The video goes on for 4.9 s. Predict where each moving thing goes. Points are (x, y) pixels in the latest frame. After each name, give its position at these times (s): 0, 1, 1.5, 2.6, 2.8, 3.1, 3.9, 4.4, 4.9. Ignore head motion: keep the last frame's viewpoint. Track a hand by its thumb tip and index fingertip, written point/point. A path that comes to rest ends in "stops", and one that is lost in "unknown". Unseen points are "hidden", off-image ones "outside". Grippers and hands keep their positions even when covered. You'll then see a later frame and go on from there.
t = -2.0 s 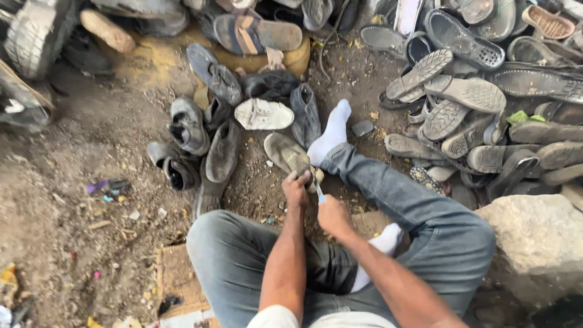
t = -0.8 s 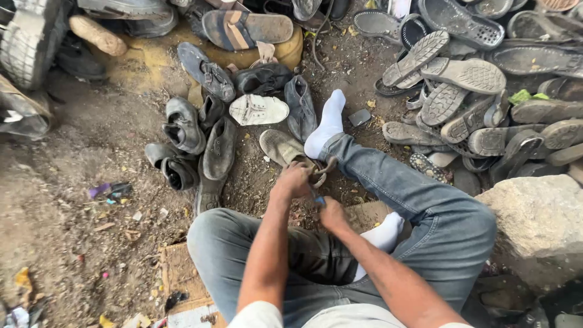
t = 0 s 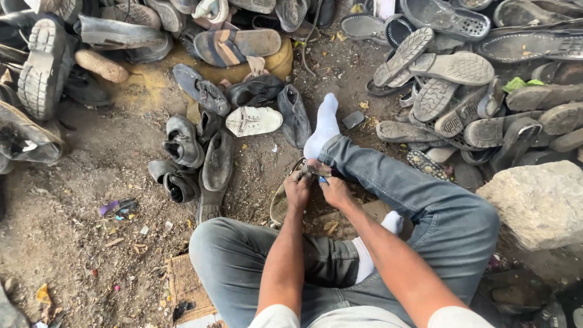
blue-handled knife: (322, 179) (311, 205) (310, 204) (312, 93) (166, 262) (314, 179) (313, 197) (316, 210) (317, 212)
olive shoe with brown sole: (290, 191) (293, 186) (292, 185) (293, 183) (293, 181) (298, 175) (305, 179) (308, 182) (310, 183)
olive shoe upper piece: hidden hidden hidden (291, 109) (115, 269) hidden hidden hidden hidden
left hand: (309, 172)/(311, 172) (273, 168)/(273, 166) (270, 163)/(271, 159) (291, 194)/(289, 196) (294, 190)/(294, 192) (299, 175)/(296, 172) (291, 179)/(295, 183) (278, 178)/(290, 173) (278, 179)/(295, 167)
right hand: (318, 181)/(322, 183) (312, 214)/(316, 214) (316, 217)/(320, 220) (303, 115)/(307, 111) (192, 270)/(186, 251) (319, 194)/(314, 187) (315, 203)/(318, 207) (318, 220)/(320, 224) (320, 228)/(318, 235)

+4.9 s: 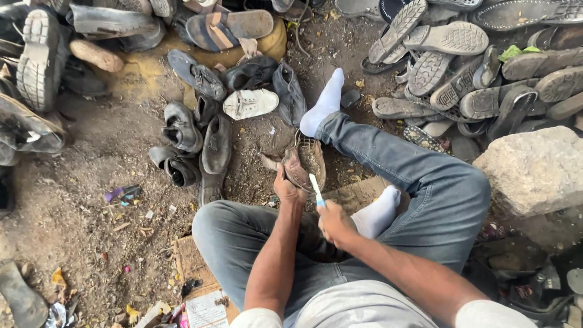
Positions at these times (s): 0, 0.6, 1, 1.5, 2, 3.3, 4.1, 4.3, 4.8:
blue-handled knife: (317, 192) (324, 195) (323, 189) (314, 211) (321, 209) (302, 201) (321, 183) (325, 178) (336, 168)
brown-lined shoe upper strip: (291, 169) (299, 172) (300, 171) (295, 173) (283, 173) (272, 191) (269, 196) (267, 195) (265, 208)
left hand: (277, 162)/(293, 150) (288, 159)/(301, 158) (288, 163)/(301, 156) (283, 167)/(295, 157) (266, 163)/(250, 148) (271, 177)/(269, 178) (308, 203)/(306, 203) (308, 205)/(305, 205) (243, 204)/(244, 203)
right hand: (320, 207)/(318, 214) (323, 211)/(324, 218) (321, 210)/(323, 214) (312, 216)/(315, 216) (332, 221)/(337, 227) (307, 204)/(301, 196) (327, 199)/(314, 195) (319, 198)/(305, 195) (338, 184)/(344, 183)

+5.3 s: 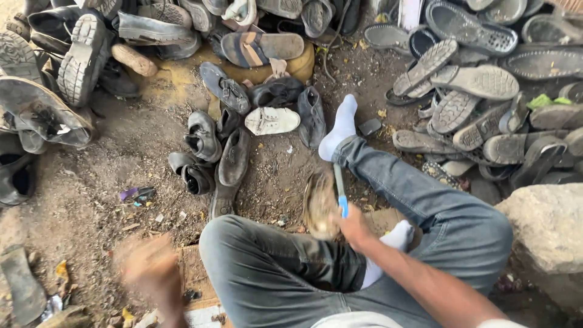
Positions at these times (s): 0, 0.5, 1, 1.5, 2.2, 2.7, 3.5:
blue-handled knife: (341, 192) (582, 119) (342, 195) (333, 194) (343, 190) (326, 189) (324, 198)
olive shoe with brown sole: (321, 204) (541, 116) hidden hidden hidden hidden hidden
white sneaker: (272, 120) (274, 122) (291, 181) (305, 169) (313, 170) (311, 175) (309, 176)
left hand: (145, 241)/(148, 234) (270, 134)/(265, 122) (297, 202)/(295, 197) (310, 190)/(310, 179) (318, 196)/(314, 178) (316, 191)/(310, 194) (311, 191)/(305, 194)
right hand: (330, 217)/(336, 214) (556, 101)/(555, 105) (339, 215)/(345, 213) (339, 205)/(341, 212) (350, 203)/(352, 208) (337, 195)/(337, 200) (330, 205)/(331, 207)

